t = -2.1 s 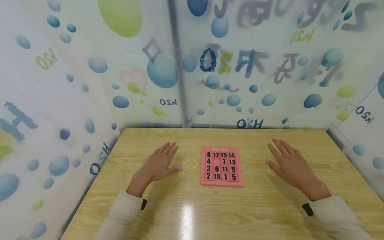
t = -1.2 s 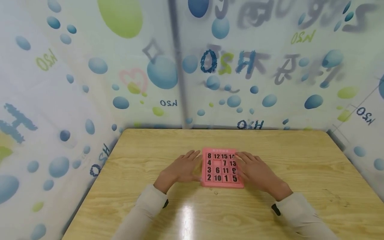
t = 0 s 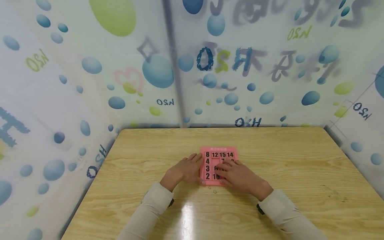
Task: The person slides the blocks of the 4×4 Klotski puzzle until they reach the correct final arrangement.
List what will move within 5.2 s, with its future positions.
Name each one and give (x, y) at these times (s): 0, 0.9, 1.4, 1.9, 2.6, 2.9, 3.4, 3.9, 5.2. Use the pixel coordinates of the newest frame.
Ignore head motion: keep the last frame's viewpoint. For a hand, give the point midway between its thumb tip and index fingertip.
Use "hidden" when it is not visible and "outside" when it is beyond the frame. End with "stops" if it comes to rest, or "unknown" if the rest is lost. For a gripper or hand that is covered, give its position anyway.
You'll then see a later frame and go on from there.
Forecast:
pink number 6 tile: (216, 169) (215, 165) (215, 162) stops

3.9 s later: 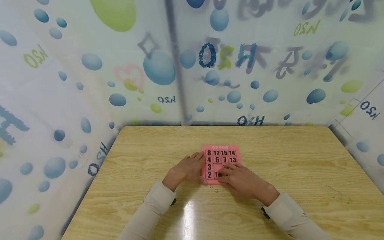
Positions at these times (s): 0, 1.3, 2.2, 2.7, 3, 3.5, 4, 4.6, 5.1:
right hand: (216, 183) (217, 178) (216, 176) (216, 175) (220, 176) (225, 180) stops

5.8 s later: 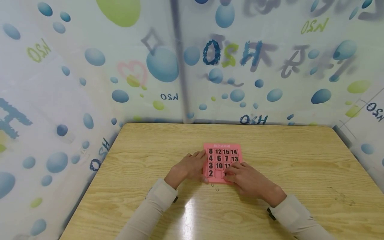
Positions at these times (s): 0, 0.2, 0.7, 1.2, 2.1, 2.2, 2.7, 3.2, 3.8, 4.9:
pink number 5 tile: hidden hidden hidden hidden (237, 175) (237, 175) (236, 175) (235, 175) (234, 174) (228, 174)
right hand: (223, 181) (222, 181) (220, 181) (219, 181) (231, 175) (233, 175) (238, 178) (236, 179) (233, 180) (226, 181)

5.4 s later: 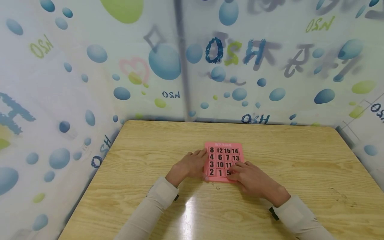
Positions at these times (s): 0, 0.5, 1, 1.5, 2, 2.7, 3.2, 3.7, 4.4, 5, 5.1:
pink number 9 tile: hidden (237, 166) (237, 165) (237, 166) (237, 168) (237, 171) stops
right hand: (227, 180) (233, 173) (233, 173) (233, 174) (233, 175) (234, 177) (234, 178) (234, 179) (238, 160) (234, 160) (233, 161)

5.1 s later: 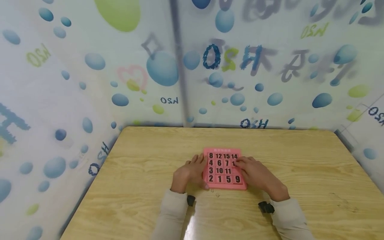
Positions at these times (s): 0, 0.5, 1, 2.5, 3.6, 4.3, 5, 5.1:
pink number 13 tile: (235, 163) (235, 164) (236, 167) (236, 171) stops
right hand: (233, 167) (233, 170) (233, 171) (234, 176) (230, 166) stops

